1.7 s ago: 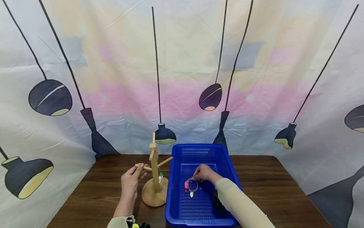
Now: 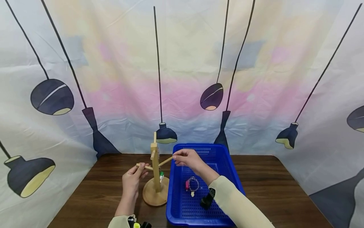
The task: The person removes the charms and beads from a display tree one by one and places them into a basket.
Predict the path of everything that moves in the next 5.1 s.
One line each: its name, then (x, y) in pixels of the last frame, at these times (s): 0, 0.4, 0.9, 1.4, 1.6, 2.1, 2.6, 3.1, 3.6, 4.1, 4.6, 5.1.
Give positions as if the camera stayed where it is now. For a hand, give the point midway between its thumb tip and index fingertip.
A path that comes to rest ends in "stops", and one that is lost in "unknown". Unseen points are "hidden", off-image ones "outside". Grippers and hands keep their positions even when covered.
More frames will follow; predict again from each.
left hand: (140, 163) (140, 163) (140, 161) (143, 159) (144, 159) (149, 157) (152, 158) (153, 159) (150, 158) (133, 149) (139, 142) (139, 142)
right hand: (168, 158) (168, 159) (166, 161) (164, 167) (163, 169) (157, 175) (150, 178) stops

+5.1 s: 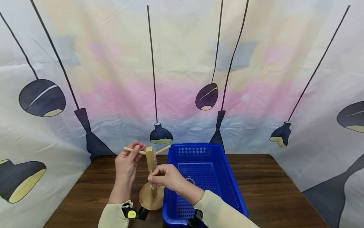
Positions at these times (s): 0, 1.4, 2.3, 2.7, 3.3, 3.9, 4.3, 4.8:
right hand: (143, 180) (152, 174) (150, 175) (150, 174) (148, 176) (149, 177) stops

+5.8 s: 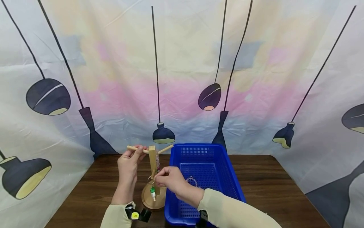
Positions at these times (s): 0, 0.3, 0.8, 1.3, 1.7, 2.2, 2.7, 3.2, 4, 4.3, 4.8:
green and white panda keychain: (152, 190) (153, 191) (157, 187) (169, 178) (178, 176) (185, 178) (190, 180) stops
right hand: (149, 181) (149, 181) (154, 176) (167, 168) (174, 168) (182, 170) (188, 172) (191, 173) (187, 177) stops

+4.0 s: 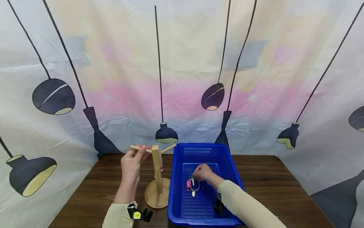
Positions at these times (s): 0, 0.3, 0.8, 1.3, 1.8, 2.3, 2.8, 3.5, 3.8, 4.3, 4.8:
right hand: (190, 177) (190, 179) (189, 179) (190, 176) (190, 173) (191, 173) (192, 174) (193, 175) (192, 171) (183, 150) (170, 143)

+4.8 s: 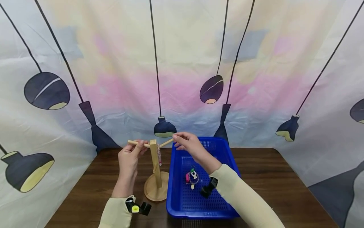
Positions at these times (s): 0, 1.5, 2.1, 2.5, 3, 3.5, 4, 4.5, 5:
left hand: (138, 141) (142, 136) (147, 135) (147, 134) (150, 135) (133, 141) (138, 157) (139, 161) (139, 160)
right hand: (168, 137) (162, 151) (157, 156) (150, 159) (146, 161) (145, 161) (146, 162) (146, 163) (148, 159)

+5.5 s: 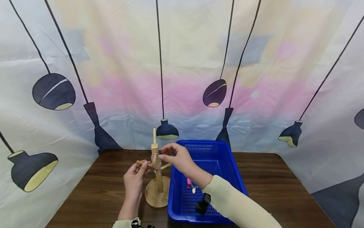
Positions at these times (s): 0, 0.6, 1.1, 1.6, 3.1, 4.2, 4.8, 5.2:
pale pink bead bracelet: (156, 163) (155, 162) (155, 164) (155, 165) (156, 168) (156, 171) (161, 174) (169, 174)
right hand: (155, 155) (152, 156) (152, 155) (151, 157) (151, 159) (151, 162) (155, 165) (164, 166)

